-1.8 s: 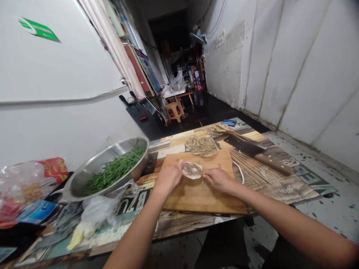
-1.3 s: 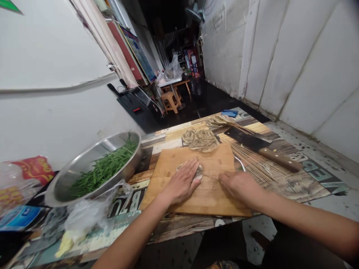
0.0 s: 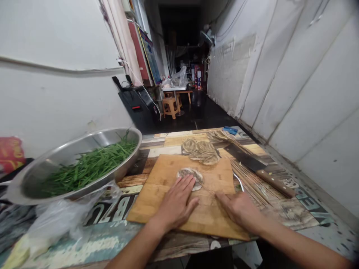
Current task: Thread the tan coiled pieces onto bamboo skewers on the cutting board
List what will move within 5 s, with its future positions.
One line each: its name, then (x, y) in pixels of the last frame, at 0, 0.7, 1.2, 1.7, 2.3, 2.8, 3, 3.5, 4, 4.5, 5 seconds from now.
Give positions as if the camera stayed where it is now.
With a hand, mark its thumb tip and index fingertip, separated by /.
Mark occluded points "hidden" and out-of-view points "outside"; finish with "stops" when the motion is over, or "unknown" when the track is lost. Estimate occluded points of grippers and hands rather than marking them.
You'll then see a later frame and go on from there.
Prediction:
tan coiled piece: (190, 179) (215, 136) (219, 135) hidden hidden hidden hidden hidden hidden hidden hidden
bamboo skewer: (213, 192) (236, 143) hidden hidden hidden hidden hidden hidden hidden hidden hidden
tan coiled piece: hidden hidden hidden (195, 145) (199, 143) (184, 154) (175, 151) (171, 149) (174, 148) (176, 150) (174, 148)
bamboo skewer: hidden hidden hidden (232, 156) (227, 163) (227, 168) (212, 179) (207, 184) stops
left hand: (194, 199)/(196, 179) (185, 190)/(185, 176) (186, 190)/(185, 178) (193, 154)/(189, 148) (209, 146)/(202, 139) (183, 149)/(182, 147) (177, 152)/(172, 149) (173, 148)/(169, 146) (177, 149)/(173, 147) (181, 151)/(176, 150) (181, 155)/(175, 150)
right hand: (224, 202)/(216, 196) (241, 145)/(243, 148) (243, 170)/(242, 172) (231, 153)/(227, 157) (226, 157)/(221, 158) (221, 161)/(216, 161) (202, 166)/(195, 163) (199, 174)/(191, 172) stops

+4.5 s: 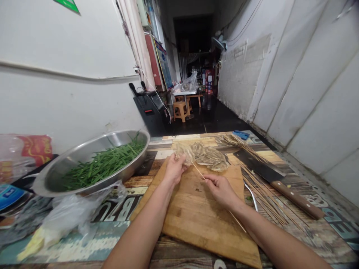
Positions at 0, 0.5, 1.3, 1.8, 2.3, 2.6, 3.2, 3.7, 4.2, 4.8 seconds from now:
left hand: (188, 155)/(183, 153) (188, 158)/(182, 153) (188, 159)/(182, 153) (188, 158)/(183, 152) (189, 159)/(185, 153) (190, 159)/(186, 154) (192, 159)/(188, 154) (194, 159)/(190, 154) (196, 160)/(192, 155) (189, 158)/(190, 155)

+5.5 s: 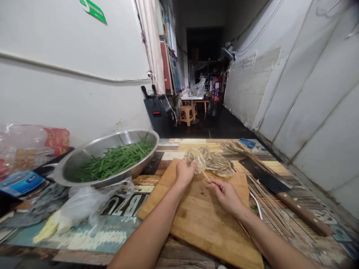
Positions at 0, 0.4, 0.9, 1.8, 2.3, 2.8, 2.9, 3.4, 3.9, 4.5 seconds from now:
tan coiled piece: (195, 161) (194, 159) (192, 162) (201, 161) (201, 162) (200, 163) (201, 163) (201, 161) (204, 163) (208, 165)
bamboo skewer: (220, 194) (224, 194) (222, 188) (224, 197) (225, 197) (225, 201) (224, 202) (225, 201) (223, 202) (225, 200)
left hand: (195, 162)/(194, 162) (195, 159)/(194, 158) (196, 161)/(195, 159) (200, 159)/(197, 159) (199, 159)/(195, 159) (198, 160)/(196, 160) (198, 160)/(197, 160) (197, 160)/(198, 161) (199, 163)/(200, 163) (207, 163)/(205, 161)

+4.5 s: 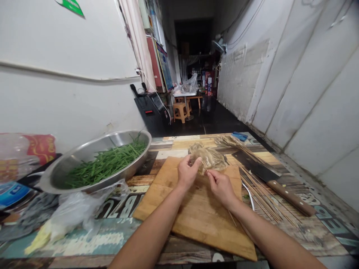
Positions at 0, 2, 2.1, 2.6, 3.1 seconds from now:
tan coiled piece: (201, 161) (202, 174) (201, 172) (200, 169) (206, 164)
bamboo skewer: (219, 192) (219, 200) (219, 198) (220, 193) (224, 195)
left hand: (200, 158)/(198, 157) (199, 166)/(197, 168) (198, 164)/(196, 165) (198, 161)/(195, 162) (203, 161)/(202, 165)
right hand: (208, 174)/(205, 180) (213, 194)/(211, 189) (214, 189)/(211, 188) (211, 183)/(207, 188) (212, 177)/(208, 180)

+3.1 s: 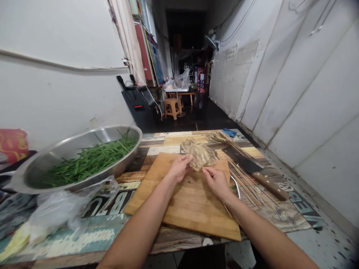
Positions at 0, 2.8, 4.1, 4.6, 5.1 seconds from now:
tan coiled piece: (197, 158) (180, 175) (186, 163) (185, 165) (184, 170)
bamboo skewer: (214, 187) hidden (210, 189) (206, 185) (204, 188)
left hand: (195, 156)/(193, 160) (175, 165)/(174, 170) (184, 157)/(184, 158) unknown

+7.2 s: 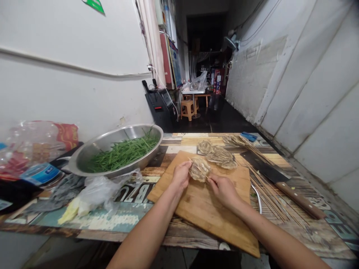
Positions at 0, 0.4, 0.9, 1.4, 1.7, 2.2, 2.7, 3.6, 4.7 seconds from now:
tan coiled piece: (200, 170) (192, 169) (195, 174) (194, 177) (193, 176) (196, 177) (199, 177) (235, 144) hidden
bamboo skewer: (220, 189) (214, 185) (214, 189) (211, 189) (212, 190) (212, 192) (214, 195) (254, 151) hidden
left hand: (192, 161)/(192, 161) (185, 163)/(186, 163) (190, 171)/(192, 164) (202, 191)/(203, 173) (203, 200)/(204, 181) (192, 188)/(192, 171) (192, 185)/(192, 171) (181, 189)/(179, 176) (235, 167)/(237, 168)
right hand: (210, 180)/(208, 186) (215, 185)/(214, 190) (215, 190)/(212, 193) (221, 197)/(216, 195) (221, 199)/(216, 196) (219, 201)/(216, 199) (220, 203)/(214, 202) (258, 153)/(255, 152) (267, 176)/(267, 176)

